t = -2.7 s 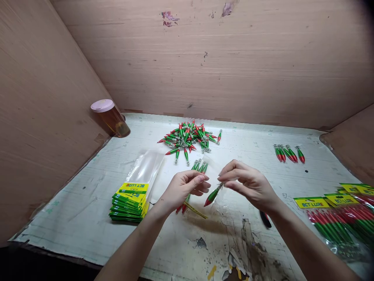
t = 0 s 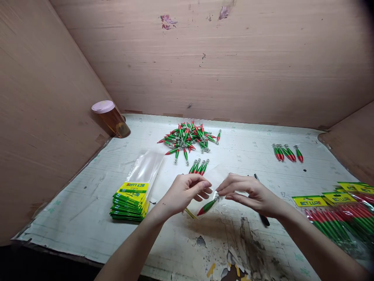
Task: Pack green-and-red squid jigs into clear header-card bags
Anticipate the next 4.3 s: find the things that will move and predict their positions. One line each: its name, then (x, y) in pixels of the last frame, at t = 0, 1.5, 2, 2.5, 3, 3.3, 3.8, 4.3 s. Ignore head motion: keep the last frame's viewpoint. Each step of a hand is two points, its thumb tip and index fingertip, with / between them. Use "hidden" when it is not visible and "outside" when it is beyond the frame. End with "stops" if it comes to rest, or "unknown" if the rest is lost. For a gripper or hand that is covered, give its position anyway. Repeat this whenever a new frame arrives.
clear bag with yellow header card: (203, 195) (177, 173) (184, 177) (188, 175) (190, 178) (192, 180) (192, 180) (196, 181)
green-and-red squid jig: (207, 206) (169, 173) (172, 173) (176, 172) (178, 174) (181, 178) (181, 179) (188, 182)
green-and-red squid jig: hidden (187, 205) (213, 201) (190, 178) (188, 178) (190, 178) (193, 180) (193, 176)
left hand: (209, 181)/(210, 188) (164, 168)/(166, 157) (171, 169)/(172, 159) (178, 171)/(178, 161) (181, 171)/(180, 163) (185, 173)/(183, 166) (185, 173)/(183, 166) (191, 176)/(193, 169)
right hand: (228, 198)/(218, 197) (205, 196)/(202, 199) (225, 205)/(230, 212) (202, 190)/(207, 199) (201, 191)/(203, 198) (200, 194)/(202, 197) (204, 196)/(206, 195) (208, 191)/(204, 181)

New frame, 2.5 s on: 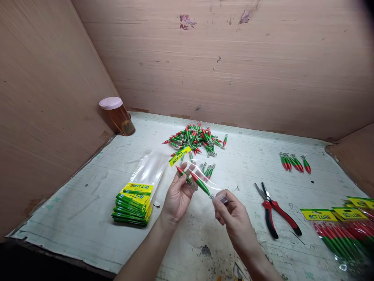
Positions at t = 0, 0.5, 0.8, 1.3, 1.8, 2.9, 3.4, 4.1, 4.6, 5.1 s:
clear bag with yellow header card: (198, 180) (199, 183) (201, 185) (201, 185) (206, 186) (182, 178) (185, 177) (195, 182) (200, 183) (203, 189)
green-and-red squid jig: (185, 176) (186, 178) (189, 182) (190, 183) (197, 187) (174, 177) (177, 178) (185, 182) (189, 183) (194, 189)
green-and-red squid jig: (200, 183) (198, 183) (200, 183) (202, 185) (202, 181) (177, 173) (179, 174) (189, 178) (192, 179) (196, 185)
green-and-red squid jig: hidden hidden hidden hidden hidden (188, 208) (188, 213) (216, 189) (204, 179) (201, 182)
left hand: (186, 174)/(186, 164) (190, 175)/(188, 166) (194, 177)/(192, 170) (194, 177)/(191, 169) (200, 181)/(201, 174) (171, 169)/(172, 157) (174, 169)/(176, 159) (185, 172)/(187, 165) (192, 175)/(194, 168) (195, 177)/(198, 172)
right hand: (214, 197)/(217, 207) (211, 198)/(213, 205) (210, 201)/(212, 204) (214, 203)/(215, 202) (218, 198)/(215, 187) (202, 197)/(195, 196) (206, 206)/(200, 206) (234, 204)/(231, 203) (217, 195)/(215, 185) (212, 197)/(210, 182)

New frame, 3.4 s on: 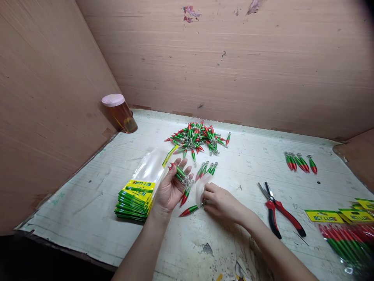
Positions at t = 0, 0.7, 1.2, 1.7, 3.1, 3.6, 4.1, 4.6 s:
clear bag with yellow header card: (187, 176) (198, 180) (202, 182) (205, 187) (190, 176) (190, 177) (194, 179) (197, 180)
green-and-red squid jig: (179, 176) (187, 180) (191, 181) (196, 187) (179, 175) (179, 176) (184, 179) (189, 183)
green-and-red squid jig: (181, 172) (191, 176) (194, 178) (199, 183) (182, 171) (182, 172) (186, 175) (191, 179)
green-and-red squid jig: (190, 211) (219, 188) (206, 177) (204, 180) (182, 168) (182, 169) (187, 171) (194, 175)
green-and-red squid jig: (213, 169) (213, 169) (213, 169) (213, 169) (215, 174) (224, 199) (221, 189) (203, 175)
left hand: (176, 167)/(178, 157) (187, 170)/(190, 164) (194, 173)/(196, 167) (197, 176)/(201, 170) (180, 169)/(180, 160) (181, 169)/(180, 160) (188, 171)/(187, 163) (196, 174)/(196, 165)
right hand: (208, 204)/(202, 204) (237, 204)/(234, 202) (220, 194)/(218, 184) (215, 195)/(213, 181) (223, 169)/(217, 169) (240, 203)/(243, 208) (240, 201)/(235, 203) (217, 191)/(214, 192)

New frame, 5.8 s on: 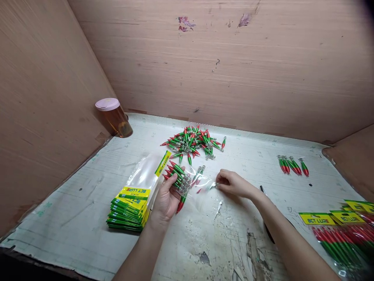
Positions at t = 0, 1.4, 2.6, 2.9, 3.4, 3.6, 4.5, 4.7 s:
clear bag with yellow header card: (183, 180) (193, 185) (198, 190) (199, 191) (199, 191) (200, 189) (241, 189) (234, 195)
green-and-red squid jig: (174, 183) (185, 189) (190, 194) (192, 196) (192, 196) (193, 195) hidden hidden
green-and-red squid jig: (176, 178) (187, 185) (192, 190) (195, 192) (195, 192) (195, 190) hidden hidden
green-and-red squid jig: (178, 173) (190, 181) (195, 186) (197, 188) (198, 187) (197, 185) hidden hidden
green-and-red squid jig: (178, 169) (192, 177) (198, 182) (200, 184) (200, 182) (199, 180) hidden hidden
green-and-red squid jig: (206, 187) (201, 181) (201, 178) (203, 180) (203, 177) (200, 175) hidden hidden
left hand: (178, 174)/(176, 164) (190, 180)/(190, 171) (195, 184)/(196, 175) (198, 186)/(199, 177) (199, 186)/(200, 180) (196, 185)/(197, 177) (247, 191)/(243, 187) (237, 187)/(233, 188)
right hand: (220, 187)/(219, 185) (215, 199)/(211, 193) (216, 197)/(209, 184) (218, 198)/(213, 189) (221, 194)/(219, 192) (235, 196)/(224, 195) (258, 190)/(256, 193) (246, 192)/(246, 188)

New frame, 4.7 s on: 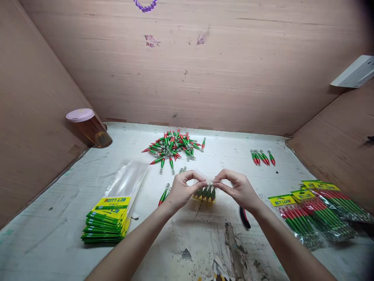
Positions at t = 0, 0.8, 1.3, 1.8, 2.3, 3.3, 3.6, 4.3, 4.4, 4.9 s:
clear bag with yellow header card: (205, 191) (203, 199) (202, 198) (200, 198) (199, 200) stops
left hand: (206, 184)/(204, 185) (193, 223)/(197, 228) (192, 234)/(200, 233) (192, 236)/(195, 240) (194, 242)/(198, 243) (193, 234)/(200, 230) (193, 226)/(196, 227) (190, 221)/(193, 227) (191, 220)/(193, 225) (190, 216)/(192, 223)
right hand: (214, 187)/(215, 184) (217, 230)/(209, 235) (198, 235)/(194, 239) (196, 238)/(197, 246) (193, 239)/(198, 247) (227, 252)/(213, 241) (222, 229)/(216, 231) (217, 222)/(216, 229) (216, 220)/(215, 226) (215, 216)/(214, 222)

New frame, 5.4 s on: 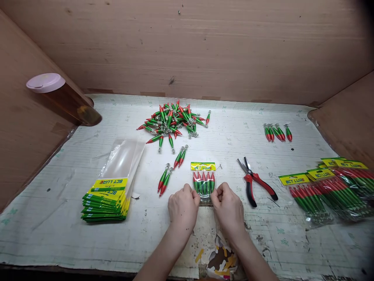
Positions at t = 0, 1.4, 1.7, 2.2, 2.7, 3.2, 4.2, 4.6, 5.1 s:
clear bag with yellow header card: (203, 183) (341, 182) (319, 183) stops
green-and-red squid jig: (163, 178) (163, 178) (162, 177) (161, 177) (187, 195) (184, 199) stops
green-and-red squid jig: (167, 181) (167, 181) (165, 180) (166, 180) (190, 201) stops
green-and-red squid jig: (179, 157) (179, 157) (179, 157) (187, 163) (194, 201) stops
green-and-red squid jig: (183, 156) (183, 156) (183, 156) (193, 159) (201, 195) stops
green-and-red squid jig: (171, 143) (171, 143) (171, 143) (171, 143) (171, 143) (171, 145) (203, 169) (194, 175) (190, 179)
left hand: (191, 192)/(192, 196) (165, 173)/(163, 167) (166, 183)/(161, 176) (164, 186)/(164, 179) (182, 194)/(181, 188) (161, 138)/(156, 136) (196, 168)/(196, 167) (196, 175)/(197, 179) (189, 178)/(195, 179)
right hand: (216, 191)/(220, 197) (311, 176)/(305, 171) (197, 167)/(189, 165) (190, 173)/(189, 176) (210, 208)/(197, 201) (168, 148)/(165, 144) (205, 172)/(204, 171) (206, 159)/(202, 166) (177, 140)/(178, 144)

